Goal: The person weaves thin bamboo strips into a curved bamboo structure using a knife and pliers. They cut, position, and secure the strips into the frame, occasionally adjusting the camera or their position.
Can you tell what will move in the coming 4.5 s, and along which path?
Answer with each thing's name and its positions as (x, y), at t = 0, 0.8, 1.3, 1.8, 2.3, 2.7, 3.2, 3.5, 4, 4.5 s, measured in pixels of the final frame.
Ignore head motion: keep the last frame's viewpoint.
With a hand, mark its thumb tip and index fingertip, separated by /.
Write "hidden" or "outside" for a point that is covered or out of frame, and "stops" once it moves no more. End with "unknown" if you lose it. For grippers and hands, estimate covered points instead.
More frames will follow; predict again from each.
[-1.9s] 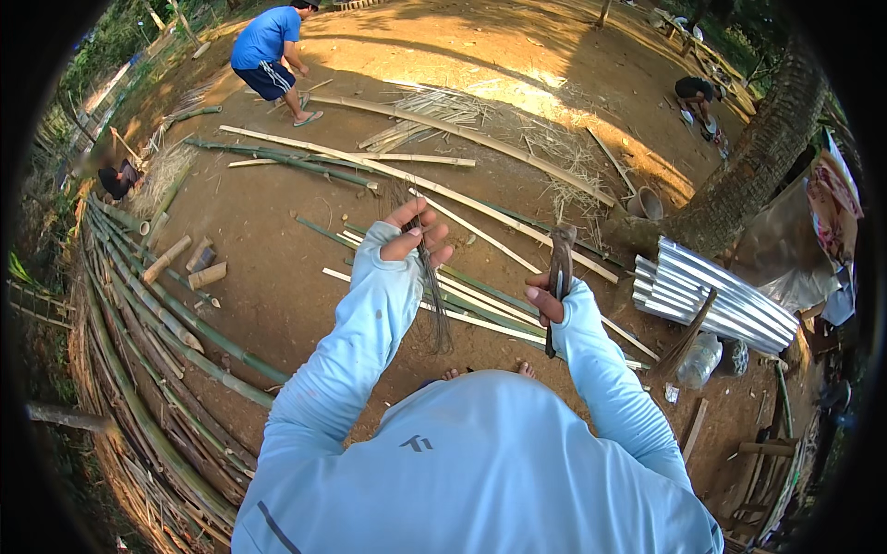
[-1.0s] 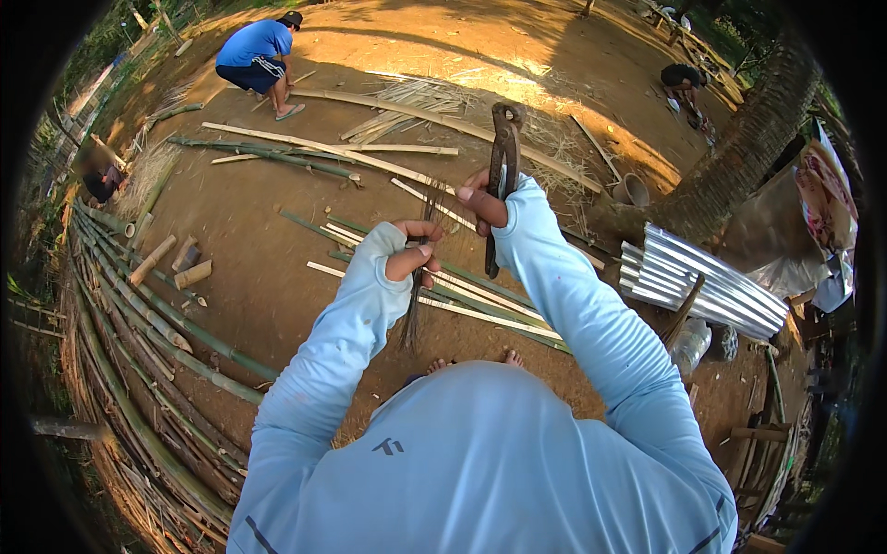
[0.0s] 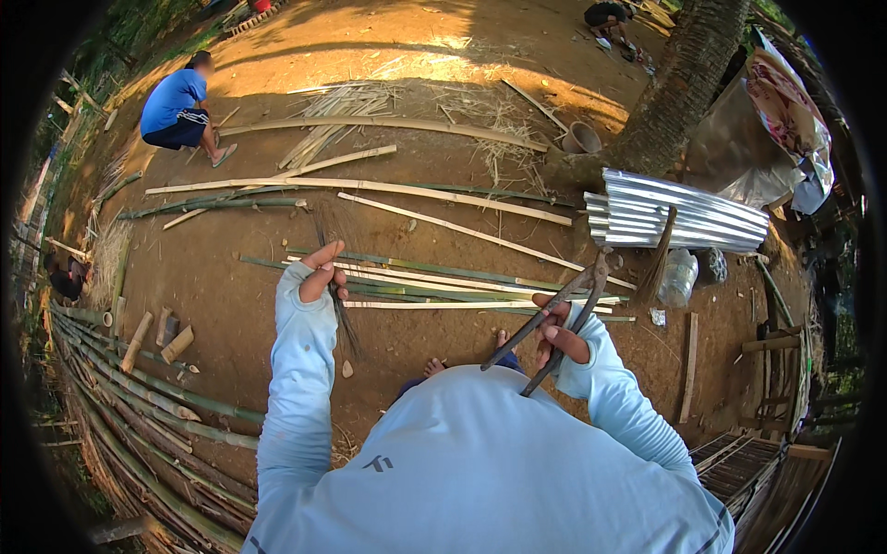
coil of thin wire: (335, 288) (403, 295) (411, 309) (410, 306) (404, 303) (415, 317) (427, 338) (428, 331) (444, 335) (436, 308)
metal pincer pliers: (565, 313) (471, 271) (472, 274) (477, 284) (472, 287) (475, 308) (484, 331) (486, 340) stops
left hand: (327, 263)/(333, 244) (409, 326)/(425, 311) (407, 328)/(423, 313) (413, 322)/(403, 284) (410, 323)/(400, 279) (416, 341)/(411, 295) (426, 357)/(426, 322) (424, 356)/(424, 318) (441, 350)/(431, 361) (453, 342)/(439, 338)
right hand: (548, 331)/(539, 302) (538, 273)/(494, 231) (530, 264)/(505, 234) (501, 245)/(532, 243) (531, 275)/(541, 264) (539, 297)/(545, 293) (543, 321)/(545, 319) (522, 346)/(531, 339) (517, 354)/(535, 358) (508, 349)/(530, 359)

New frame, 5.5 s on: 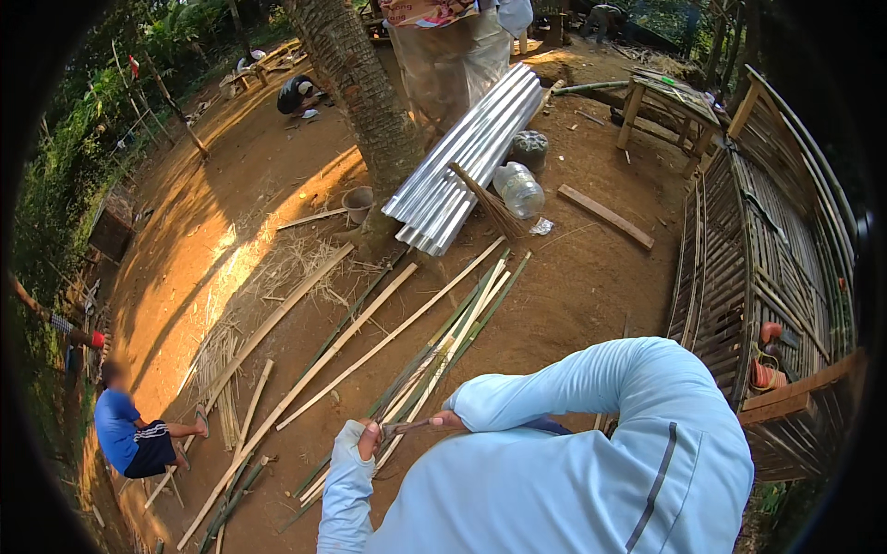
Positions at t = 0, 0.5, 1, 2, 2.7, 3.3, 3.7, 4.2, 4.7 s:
coil of thin wire: (395, 395) (477, 325) (562, 257) (614, 222) (576, 166) (649, 161) (682, 167) (705, 175) (715, 157)
metal pincer pliers: (417, 425) (477, 354) (554, 281) (633, 243) (641, 146) (685, 161) (713, 163) (729, 179) (734, 163)
left hand: (374, 425)/(375, 438) (437, 350)/(425, 357) (500, 264)/(496, 282) (593, 217)/(580, 226) (582, 152)/(588, 161) (659, 162)/(657, 174) (694, 174)/(688, 181) (714, 179)/(709, 183) (723, 160)/(720, 168)
right hand: (436, 421)/(454, 419) (478, 362)/(490, 372) (546, 300)/(552, 334) (627, 268)/(622, 294) (646, 178)/(631, 206) (679, 185)/(659, 204) (703, 182)/(691, 203) (713, 198)/(711, 211) (717, 181)/(714, 185)

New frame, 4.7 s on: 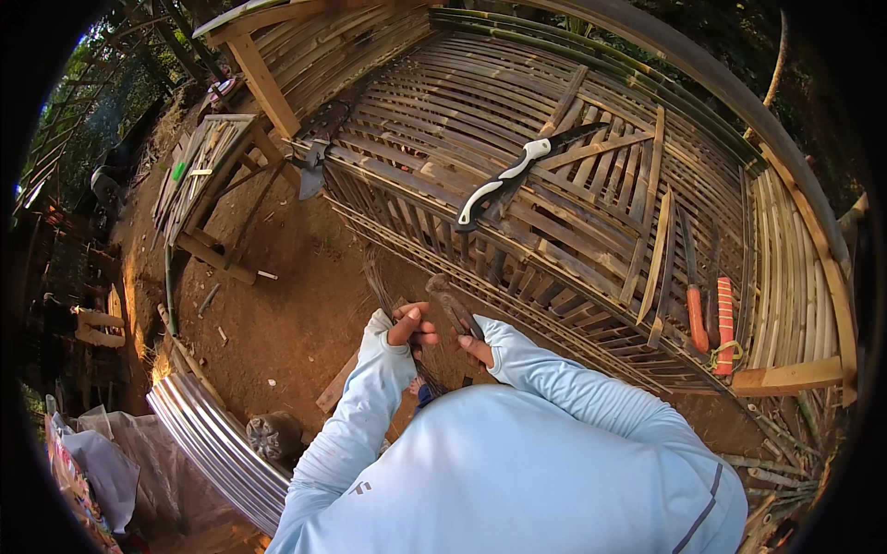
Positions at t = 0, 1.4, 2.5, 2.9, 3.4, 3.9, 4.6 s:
coil of thin wire: (396, 316) (425, 99) (451, 99) stops
metal pincer pliers: (459, 314) (496, 336) (628, 260) (645, 288) stops
single thin wire strand: hidden hidden (380, 303) (376, 321) (376, 404) (365, 411) (411, 360)
left hand: (417, 310)/(423, 308) (365, 91)/(360, 116) (357, 304)/(361, 306) (340, 323)/(348, 317) (355, 429)/(356, 415) (300, 430)/(303, 427) (369, 336)/(376, 330)
right hand: (459, 341)/(452, 332) (470, 360)/(475, 359) (637, 273)/(639, 267) (459, 345)/(453, 308) (392, 283)/(374, 249) (410, 301)/(402, 301) (444, 389)/(439, 377)

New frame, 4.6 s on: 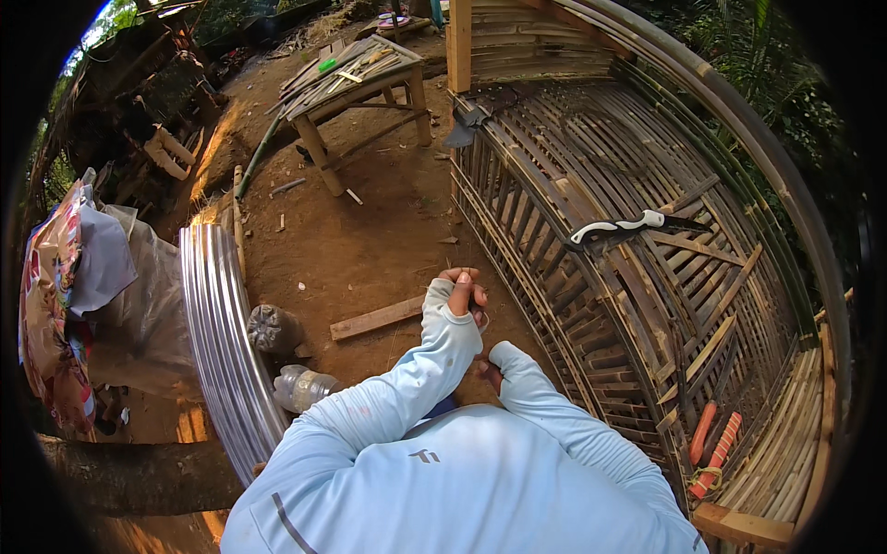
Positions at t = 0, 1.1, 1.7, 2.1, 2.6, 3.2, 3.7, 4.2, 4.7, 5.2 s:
single thin wire strand: (478, 319) (506, 330) (456, 305) (403, 293) (373, 296) (380, 294) (423, 312) (476, 295) (531, 281) (504, 345)
left hand: (466, 274)/(471, 274) (499, 337)/(508, 346) (440, 261)/(453, 264) (325, 209)/(333, 201) (197, 190)/(202, 184) (216, 171)/(219, 169) (244, 169)/(251, 167) (282, 159)/(291, 155) (395, 181)/(393, 198) (430, 110)/(437, 112)
right hand: (484, 362)/(484, 351) (509, 307)/(512, 293) (468, 341)/(460, 329) (463, 346)/(457, 358) (496, 357)/(484, 367) (501, 385)/(496, 388) (557, 384)/(550, 381) (598, 372)/(595, 376) (674, 385)/(661, 391) (604, 500)/(590, 509)

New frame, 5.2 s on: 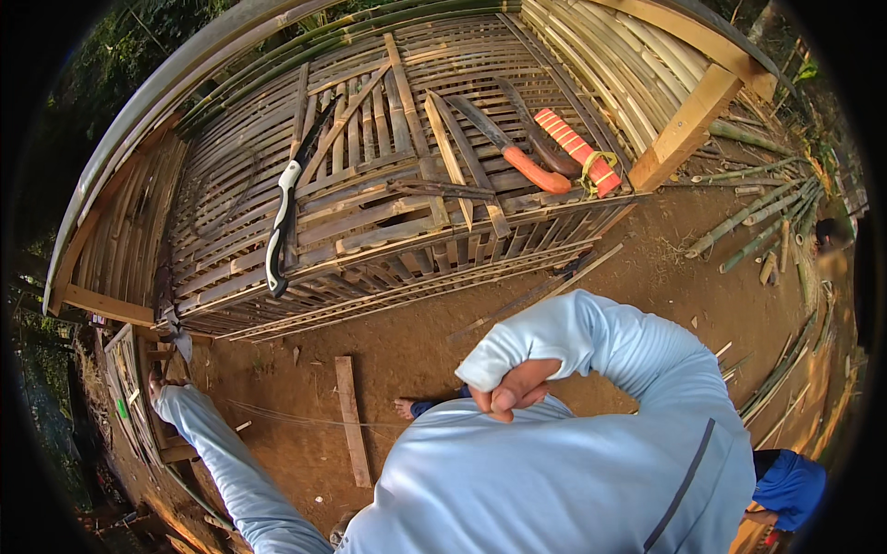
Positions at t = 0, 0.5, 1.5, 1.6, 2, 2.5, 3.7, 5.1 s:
single thin wire strand: (326, 421) (388, 389) (381, 403) (375, 408) (397, 432) (405, 454) (443, 477) (467, 471)
left hand: (150, 379)/(152, 375) (203, 353)/(208, 346) (311, 374)/(317, 369) (312, 374)/(307, 365) (352, 422)/(359, 418) (340, 435)/(345, 430) (373, 463)/(377, 459) (368, 478)/(375, 482)
right hand: (497, 413)/(516, 413) (531, 370)/(532, 378) (437, 416)/(436, 412) (431, 427)/(432, 424) (455, 450)/(452, 445) (470, 483)/(468, 475) (517, 501)/(516, 492) (564, 470)/(564, 468)

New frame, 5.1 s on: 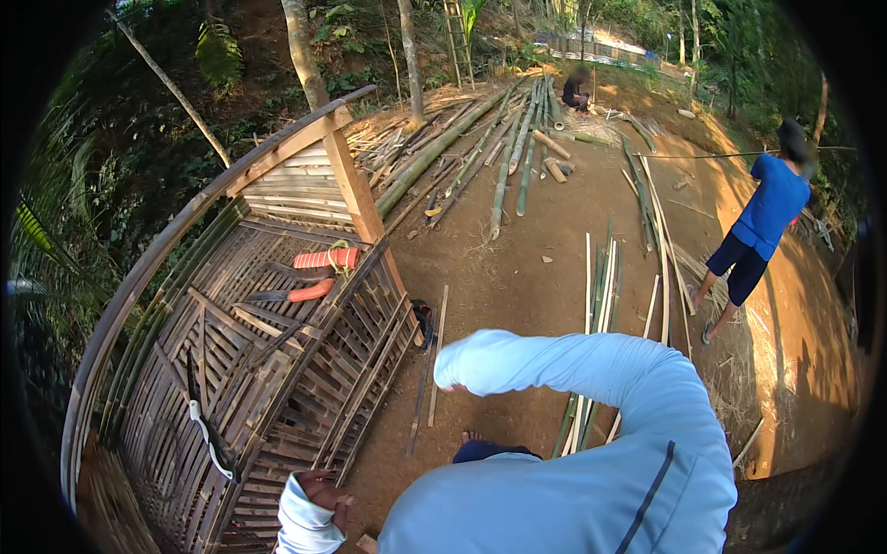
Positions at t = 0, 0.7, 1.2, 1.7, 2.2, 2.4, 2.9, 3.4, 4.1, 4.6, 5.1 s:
single thin wire strand: (388, 440) (373, 438) (362, 443) (400, 422) (393, 430) (394, 447) (373, 446) (370, 447) (385, 426) (375, 428) (368, 446)
left hand: (338, 500)/(341, 496) (297, 471)/(300, 469) (269, 468)/(273, 464) (325, 495)/(325, 492) (358, 508)/(352, 502) (375, 510)/(373, 510) (308, 490)/(311, 489) (293, 486)/(295, 477) (335, 498)/(333, 492) (302, 483)/(306, 491) (270, 475)/(272, 480)
right hand: (463, 387)/(463, 387) (460, 405)/(460, 404) (456, 422)/(465, 412) (481, 362)/(478, 357) (453, 336)/(453, 329) (427, 381)/(429, 374) (448, 400)/(443, 393) (465, 407)/(460, 409) (467, 365)/(449, 365) (446, 371)/(435, 373) (471, 403)/(459, 404)

